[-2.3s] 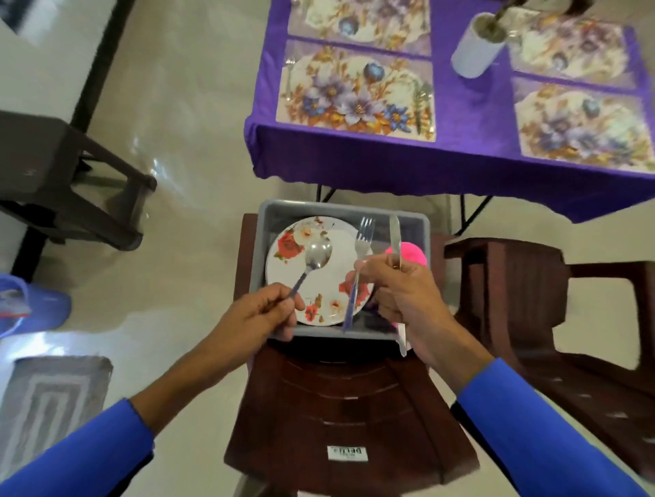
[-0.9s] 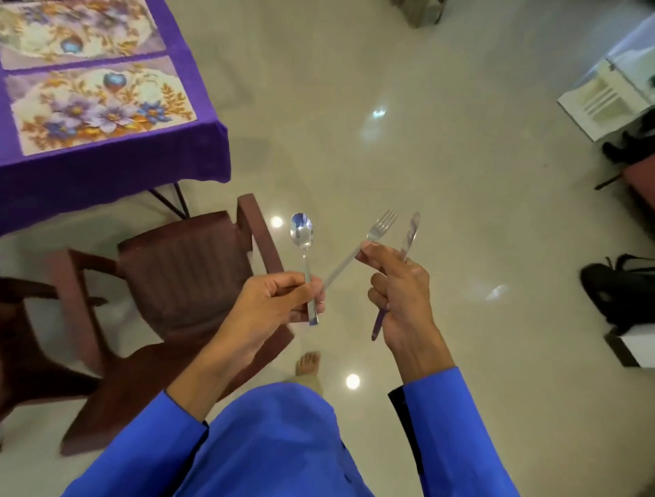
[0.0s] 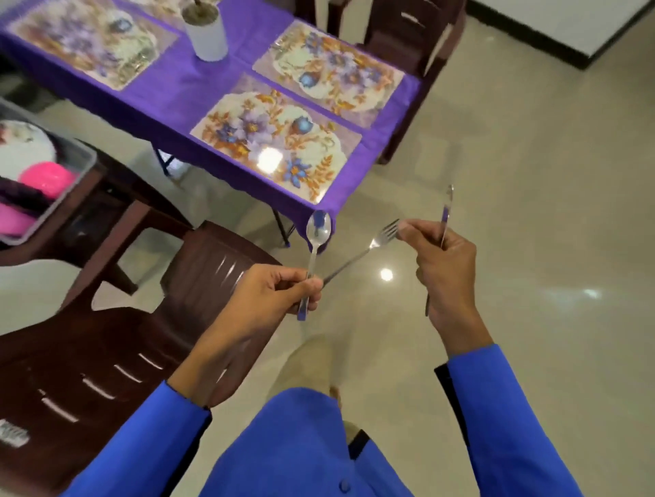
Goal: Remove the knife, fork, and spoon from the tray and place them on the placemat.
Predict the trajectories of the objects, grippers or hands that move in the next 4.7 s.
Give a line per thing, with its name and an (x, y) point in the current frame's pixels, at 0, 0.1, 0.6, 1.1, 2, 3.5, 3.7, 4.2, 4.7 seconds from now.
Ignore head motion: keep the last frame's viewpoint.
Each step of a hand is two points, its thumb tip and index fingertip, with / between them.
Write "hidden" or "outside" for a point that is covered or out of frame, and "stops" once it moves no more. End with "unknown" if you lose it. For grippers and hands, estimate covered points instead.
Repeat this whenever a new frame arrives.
steel spoon: (312, 258) (302, 221) (256, 136) (208, 100) (204, 105) (336, 165) (334, 171) (333, 164) (330, 165)
steel fork: (361, 254) (350, 213) (294, 118) (238, 91) (226, 101) hidden hidden hidden hidden
steel table knife: (440, 246) (419, 198) (346, 70) (268, 64) (259, 80) (358, 138) (356, 141) (349, 135) (331, 147)
left hand: (316, 281)/(318, 292) (308, 242)/(312, 254) (272, 148)/(282, 148) (220, 113)/(229, 113) (208, 116)/(211, 117) (332, 174)/(329, 175) (334, 183)/(326, 181) (325, 172)/(316, 173) (311, 179)/(311, 178)
right hand: (405, 228)/(405, 225) (386, 189)/(386, 188) (330, 85)/(328, 85) (260, 78)/(256, 75) (255, 90)/(245, 86) (349, 147)/(348, 151) (347, 151)/(346, 153) (345, 131)/(340, 136) (337, 132)/(338, 130)

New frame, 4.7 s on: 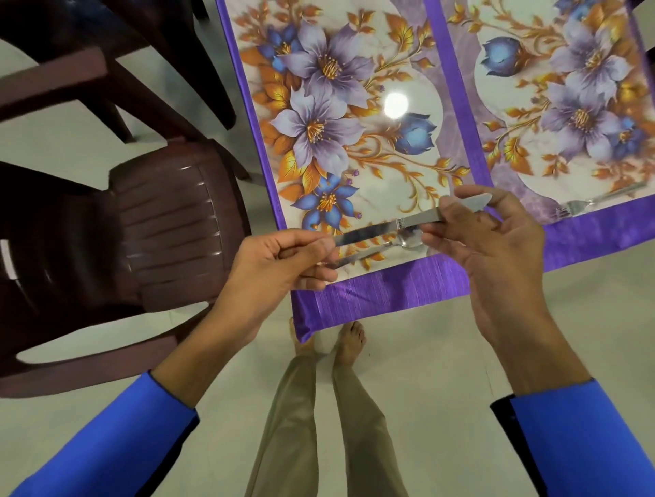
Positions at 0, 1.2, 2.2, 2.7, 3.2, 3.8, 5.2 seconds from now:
steel spoon: (377, 249) (377, 249) (380, 251) (377, 250) (377, 250) (377, 250) (361, 258)
steel table knife: (409, 221) (377, 224) (373, 227) (373, 227) (371, 228) stops
left hand: (322, 244)/(329, 238) (317, 246)/(309, 226) (330, 279)/(320, 250) (313, 257)/(306, 238) (314, 253)/(303, 231) (318, 282)/(307, 258) outside
right hand: (449, 202)/(457, 191) (441, 203)/(439, 193) (439, 237)/(439, 229) (458, 216)/(456, 207) (441, 216)/(440, 201) (438, 231)/(438, 221) (194, 436)/(176, 426)

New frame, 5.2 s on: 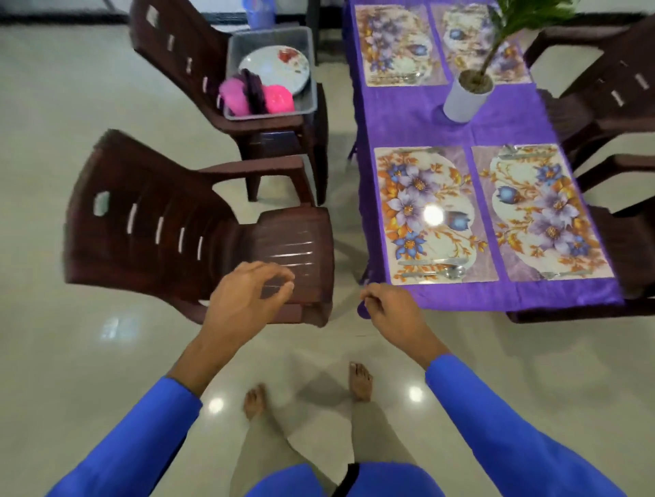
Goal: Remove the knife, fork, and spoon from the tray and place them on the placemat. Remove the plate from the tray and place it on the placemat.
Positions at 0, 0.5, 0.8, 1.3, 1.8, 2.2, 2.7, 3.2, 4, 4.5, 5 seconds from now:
left hand: (292, 282)/(293, 278) outside outside outside outside outside outside outside outside outside outside
right hand: (372, 302)/(362, 300) (116, 327)/(112, 326) outside outside outside outside outside outside (268, 54)/(263, 62) (259, 52)/(261, 59) (261, 45)/(257, 55)

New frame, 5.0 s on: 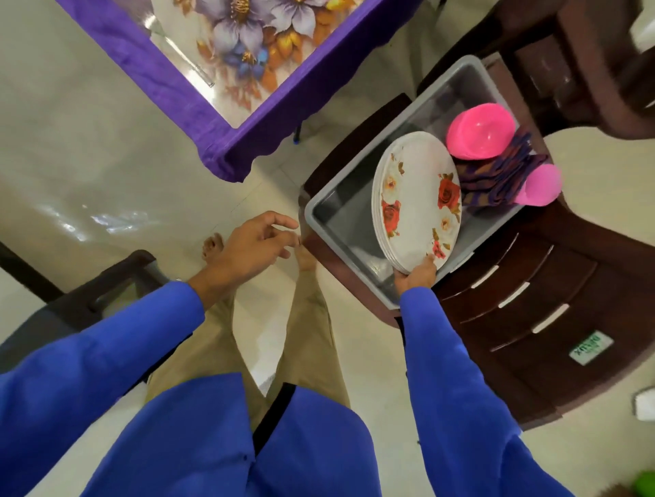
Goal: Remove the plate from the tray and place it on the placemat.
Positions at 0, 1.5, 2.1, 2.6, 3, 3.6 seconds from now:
white plate with roses: (421, 203) (350, 176) (26, 73) outside outside outside
white plate with roses: hidden (323, 188) hidden hidden hidden outside
left hand: (296, 230)/(298, 225) (183, 245)/(210, 174) outside outside outside outside
right hand: (417, 254)/(417, 257) (398, 223)/(378, 211) outside/(126, 22) outside outside outside

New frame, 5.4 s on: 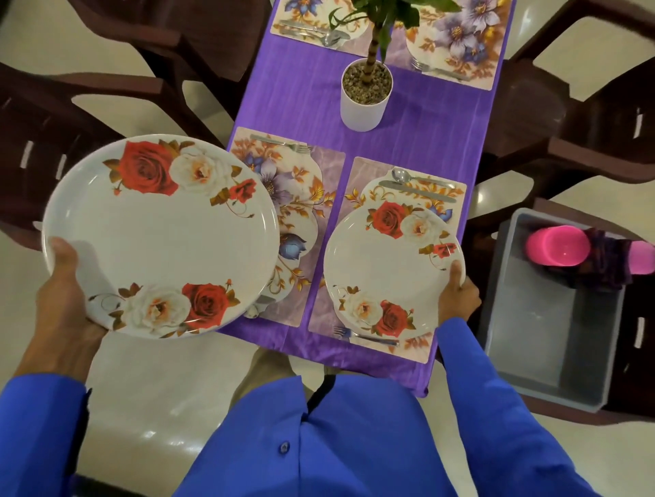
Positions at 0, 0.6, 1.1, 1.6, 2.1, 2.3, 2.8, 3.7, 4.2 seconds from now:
white plate with roses: hidden hidden hidden (179, 252) (178, 253) (181, 252) (212, 234) (276, 226) (278, 217)
right hand: (458, 261)/(445, 284) (454, 259)/(443, 279) (454, 278)/(458, 277) (456, 280)/(454, 280) (458, 282)/(456, 282) (457, 267)/(466, 265) (281, 245)/(292, 237) (322, 233)/(326, 231) (322, 223)/(328, 223)

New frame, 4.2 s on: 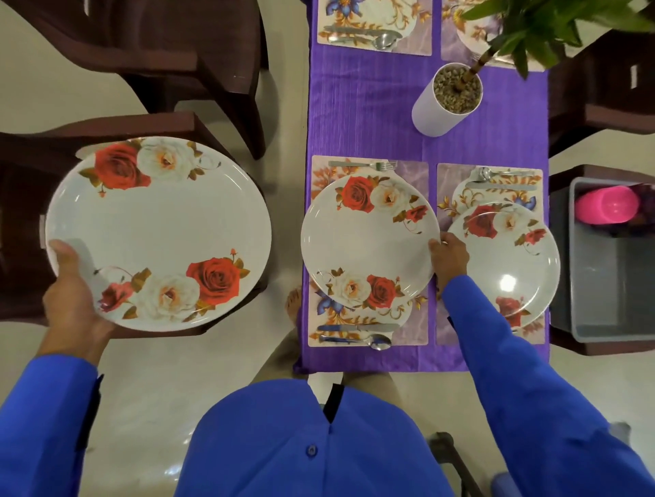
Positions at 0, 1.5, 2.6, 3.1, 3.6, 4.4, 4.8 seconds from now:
stacked white plates with roses: (159, 234) (205, 257) (41, 326) outside outside outside outside
left hand: (40, 261)/(84, 270) (116, 262)/(133, 276) outside outside outside outside outside
right hand: (434, 241)/(432, 238) (439, 259)/(440, 238) (146, 274)/(171, 269) outside outside outside outside

